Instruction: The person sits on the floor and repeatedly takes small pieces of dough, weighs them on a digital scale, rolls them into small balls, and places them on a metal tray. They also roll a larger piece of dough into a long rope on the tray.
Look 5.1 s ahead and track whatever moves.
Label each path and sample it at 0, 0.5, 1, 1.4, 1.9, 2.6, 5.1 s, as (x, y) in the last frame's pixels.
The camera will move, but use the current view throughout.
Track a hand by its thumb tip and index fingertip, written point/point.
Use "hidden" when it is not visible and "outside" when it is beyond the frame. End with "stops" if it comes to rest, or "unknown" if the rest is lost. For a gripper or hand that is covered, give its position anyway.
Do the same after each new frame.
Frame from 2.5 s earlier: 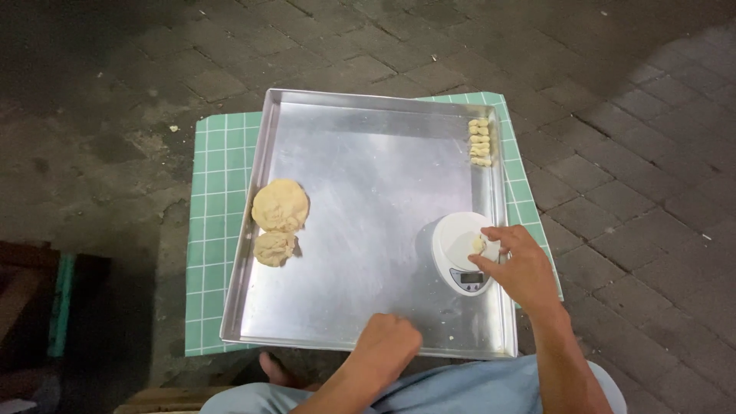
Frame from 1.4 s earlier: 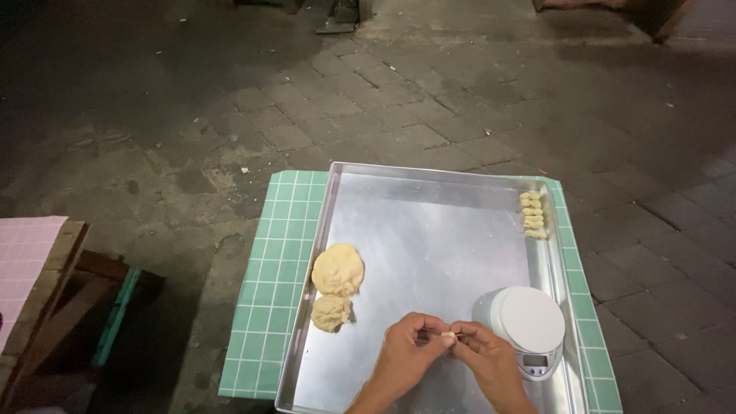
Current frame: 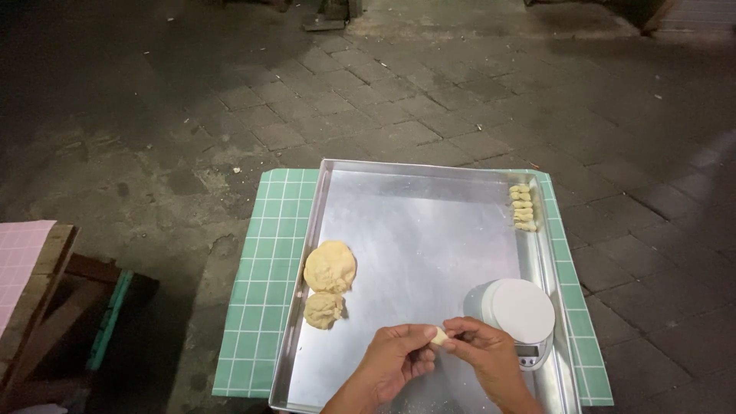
small piece of pale yellow dough: (439, 337) (441, 332) (443, 340) (440, 333) (449, 335) (445, 336) (450, 380)
left hand: (433, 329)/(440, 333) (436, 330)/(446, 326) (437, 328)/(450, 342) (438, 334)/(439, 330) (440, 334)/(455, 341) (437, 331)/(449, 338) (441, 340)/(469, 347)
right hand: (445, 342)/(442, 330) (439, 342)/(438, 326) (444, 345)/(442, 324) (443, 344)/(439, 331) (445, 341)/(443, 332) (443, 343)/(443, 333) (465, 344)/(485, 300)

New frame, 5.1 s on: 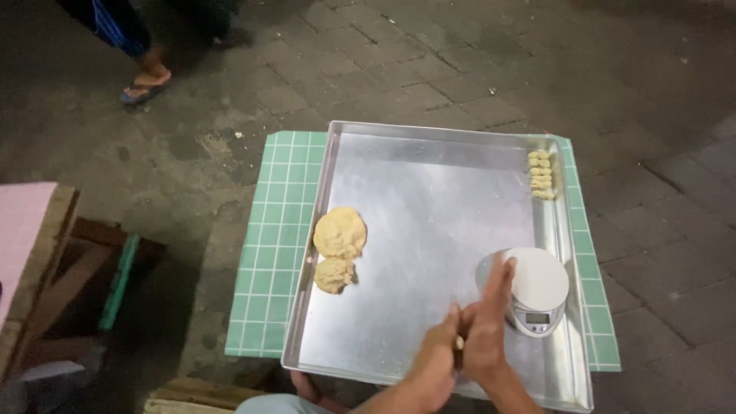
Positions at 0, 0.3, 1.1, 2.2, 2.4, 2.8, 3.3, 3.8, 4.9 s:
small piece of pale yellow dough: (459, 343) (436, 295) hidden hidden hidden hidden hidden hidden hidden
left hand: (452, 305)/(480, 312) (401, 271)/(434, 271) (322, 242)/(340, 228) (318, 242)/(345, 226) (326, 241)/(351, 226) (326, 234)/(354, 225) (317, 244)/(354, 233) (337, 241)/(366, 233) (307, 235)/(342, 225)
right hand: (479, 310)/(501, 266) (438, 305)/(438, 278) (406, 284)/(418, 254) (402, 321)/(405, 281) (396, 290)/(400, 252) (362, 190)/(380, 157) (397, 315)/(399, 274) (391, 254)/(397, 216) (381, 297)/(391, 260)

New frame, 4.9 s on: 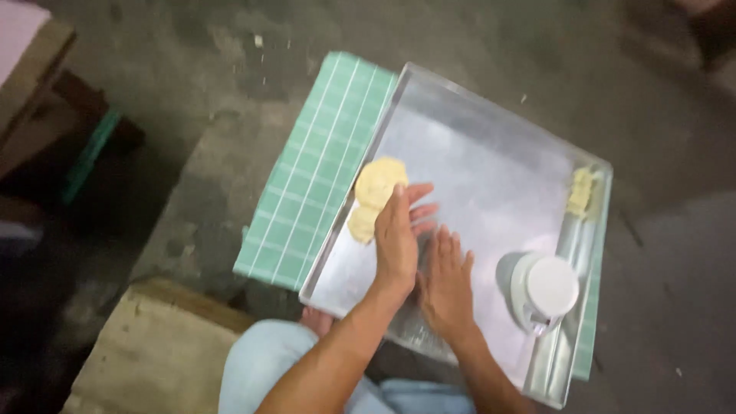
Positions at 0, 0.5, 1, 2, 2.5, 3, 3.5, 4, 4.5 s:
small piece of pale yellow dough: hidden hidden hidden hidden hidden hidden hidden (441, 285) (455, 272)
left hand: (397, 186)/(426, 186) (401, 188)/(433, 191) (398, 184)/(431, 185) (397, 188)/(430, 186) (392, 185)/(425, 184) (394, 194)/(427, 189) (389, 184)/(426, 186) (392, 188)/(408, 177) (435, 277)/(436, 272)
right hand: (414, 268)/(432, 234) (426, 183)/(456, 157) (407, 269)/(430, 231) (405, 289)/(423, 247) (417, 165)/(445, 134) (409, 290)/(424, 250) (417, 189)/(440, 154) (439, 292)/(450, 253) (456, 276)/(457, 270)

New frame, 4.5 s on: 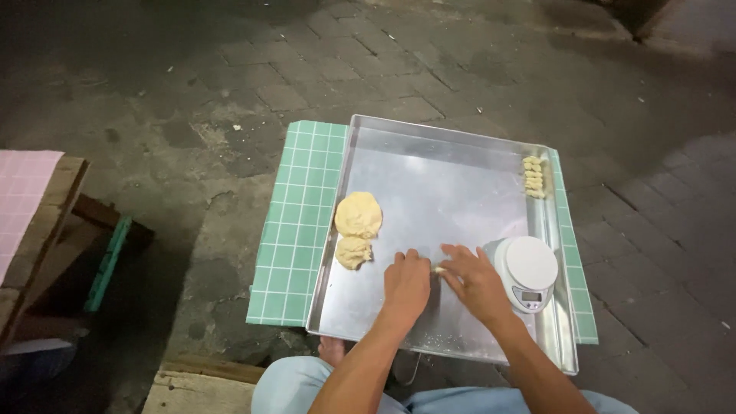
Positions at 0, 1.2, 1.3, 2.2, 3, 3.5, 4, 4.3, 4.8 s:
small piece of pale yellow dough: (438, 270) hidden hidden hidden (431, 269) (431, 274) (433, 275) (434, 276) (432, 253)
right hand: (441, 274)/(440, 269) (436, 291)/(429, 258) (434, 284)/(427, 252) (436, 288)/(428, 254) (438, 289)/(436, 256) (436, 289)/(430, 254) (439, 286)/(435, 257) (441, 279)/(437, 270) (449, 262)/(438, 243)

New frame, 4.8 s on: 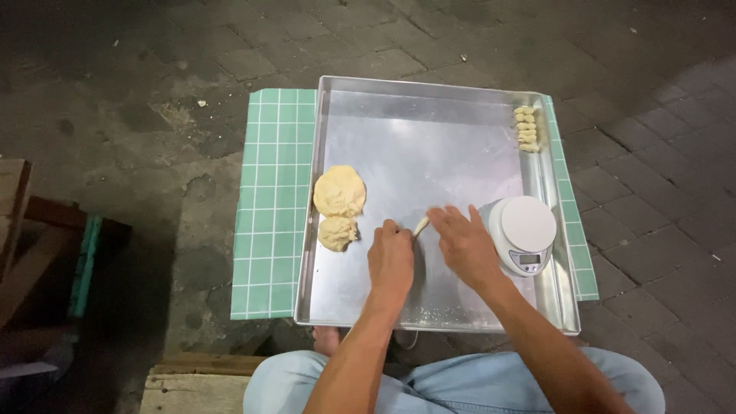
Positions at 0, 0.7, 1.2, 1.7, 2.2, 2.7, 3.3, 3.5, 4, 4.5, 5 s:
left hand: (405, 245)/(406, 246) (405, 247)/(402, 251) (406, 250)/(402, 254) (419, 242)/(407, 237) (413, 249)/(408, 249) (408, 255)/(406, 252) (435, 270)/(424, 235) (434, 273)/(422, 238) (435, 275)/(421, 240) (428, 276)/(420, 244) (418, 249)/(408, 246)
right hand: (440, 233)/(426, 214) (422, 250)/(413, 218) (426, 250)/(425, 218) (427, 251)/(424, 218) (428, 261)/(415, 227) (425, 261)/(416, 220) (436, 258)/(431, 223) (429, 245)/(424, 211) (426, 247)/(420, 216) (431, 241)/(430, 207) (426, 234)/(414, 206)

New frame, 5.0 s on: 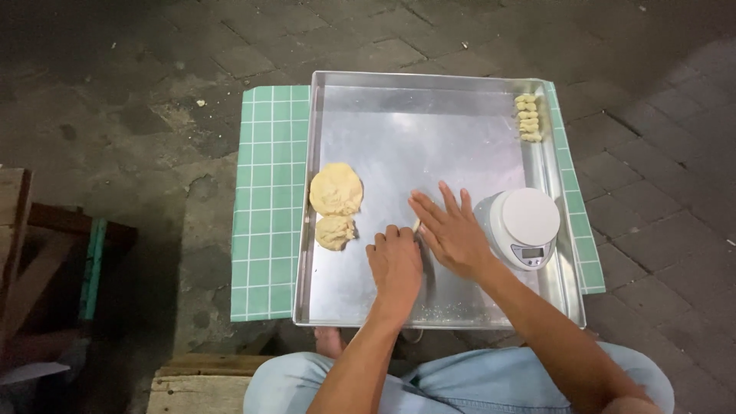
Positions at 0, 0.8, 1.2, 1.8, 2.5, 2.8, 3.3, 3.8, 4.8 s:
left hand: (416, 246)/(406, 244) (410, 232)/(406, 236) (406, 234)/(407, 234) (409, 235)/(409, 239) (404, 240)/(406, 241) (407, 238)/(406, 239) (399, 243)/(403, 249) (402, 241)/(399, 242) (409, 245)/(402, 249)
right hand: (423, 231)/(410, 203) (435, 225)/(422, 195) (426, 230)/(414, 200) (426, 238)/(422, 209) (436, 251)/(440, 217) (433, 241)/(434, 206) (431, 239)/(433, 203) (442, 245)/(442, 211) (429, 242)/(433, 207)

